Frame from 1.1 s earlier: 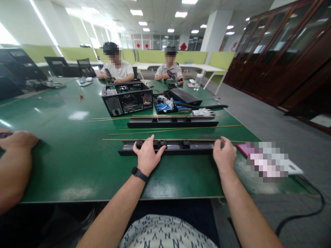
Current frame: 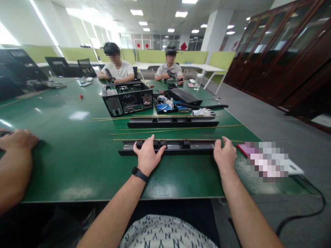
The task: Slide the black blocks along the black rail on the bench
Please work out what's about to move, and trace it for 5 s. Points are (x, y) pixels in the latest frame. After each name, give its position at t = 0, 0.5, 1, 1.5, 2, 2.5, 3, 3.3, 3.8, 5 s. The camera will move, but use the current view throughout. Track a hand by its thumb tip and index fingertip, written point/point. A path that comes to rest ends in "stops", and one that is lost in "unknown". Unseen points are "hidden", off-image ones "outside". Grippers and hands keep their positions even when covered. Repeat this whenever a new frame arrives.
long thin brass rod: (205, 141) (209, 141) (213, 140) (214, 141) (216, 141) (217, 141) (212, 141) (200, 140) (193, 140) (186, 140)
right hand: (218, 140)/(221, 137) (218, 140)/(223, 137) (220, 140)/(225, 138) (220, 140)/(227, 138) (221, 141)/(228, 138) (223, 140)/(229, 138) (221, 141)/(220, 138) (211, 141)/(211, 137) (211, 141)/(210, 137) (217, 141)/(218, 137)

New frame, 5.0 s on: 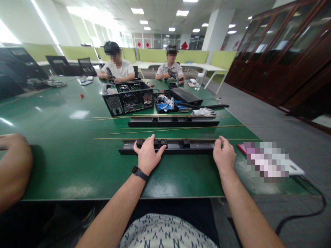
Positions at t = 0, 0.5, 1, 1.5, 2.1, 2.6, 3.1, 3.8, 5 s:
long thin brass rod: (186, 139) (180, 140) (173, 139) (168, 140) (161, 140) (159, 140) (157, 140) (150, 140) (146, 140)
right hand: (218, 140)/(219, 136) (214, 140)/(214, 136) (212, 140)/(209, 138) (211, 141)/(209, 138) (208, 141)/(206, 138) (210, 141)/(207, 138) (210, 141)/(208, 138) (205, 142)/(204, 138) (205, 143)/(204, 138)

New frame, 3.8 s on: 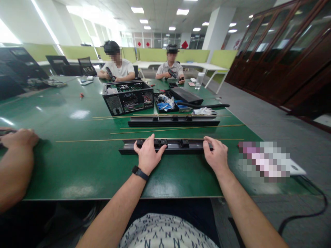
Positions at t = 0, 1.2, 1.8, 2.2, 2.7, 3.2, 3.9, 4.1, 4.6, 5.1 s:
long thin brass rod: (151, 140) (146, 140) (148, 139) (142, 140) (135, 140) (144, 140) (150, 139) (158, 140) (159, 139) (168, 140)
right hand: (206, 142)/(205, 138) (205, 142)/(204, 138) (201, 143)/(200, 139) (203, 142)/(202, 138) (201, 143)/(199, 139) (214, 141)/(212, 138) (216, 140)/(215, 137) (220, 140)/(221, 137) (215, 140)/(214, 137) (221, 141)/(222, 138)

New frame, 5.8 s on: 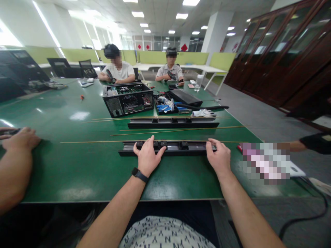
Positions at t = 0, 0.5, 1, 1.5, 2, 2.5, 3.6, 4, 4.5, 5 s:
long thin brass rod: (155, 142) (146, 142) (146, 142) (149, 142) (158, 142) (170, 142) (168, 142) (162, 141) (152, 141) (148, 142)
right hand: (209, 143)/(208, 140) (197, 147)/(197, 140) (199, 146)/(198, 140) (204, 144)/(201, 141) (214, 142)/(212, 140) (221, 142)/(225, 139) (216, 142)/(217, 139) (211, 142)/(211, 139) (199, 146)/(200, 139) (199, 146)/(199, 139)

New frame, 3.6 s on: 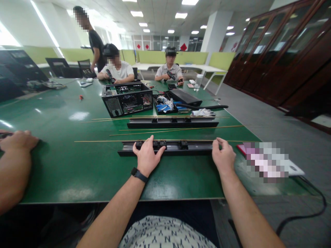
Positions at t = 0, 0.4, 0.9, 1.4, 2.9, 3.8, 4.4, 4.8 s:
long thin brass rod: (168, 141) (162, 141) (151, 141) (147, 141) (176, 141) (180, 141) (176, 141) (168, 141)
right hand: (216, 141)/(216, 139) (210, 142)/(210, 138) (199, 145)/(199, 139) (199, 145)/(198, 139) (223, 142)/(232, 138) (226, 142)/(235, 139) (220, 141)/(220, 139) (213, 141)/(212, 139)

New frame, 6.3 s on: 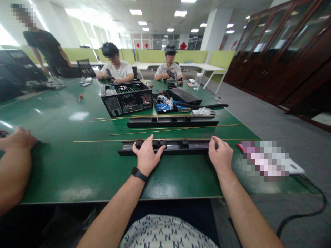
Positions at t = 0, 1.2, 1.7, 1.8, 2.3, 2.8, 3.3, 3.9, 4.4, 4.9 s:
long thin brass rod: (167, 140) (202, 140) (207, 140) (207, 139) (212, 140) (211, 140) (209, 139) (188, 139) (183, 139) (168, 141)
right hand: (213, 141)/(211, 137) (239, 140)/(245, 139) unknown

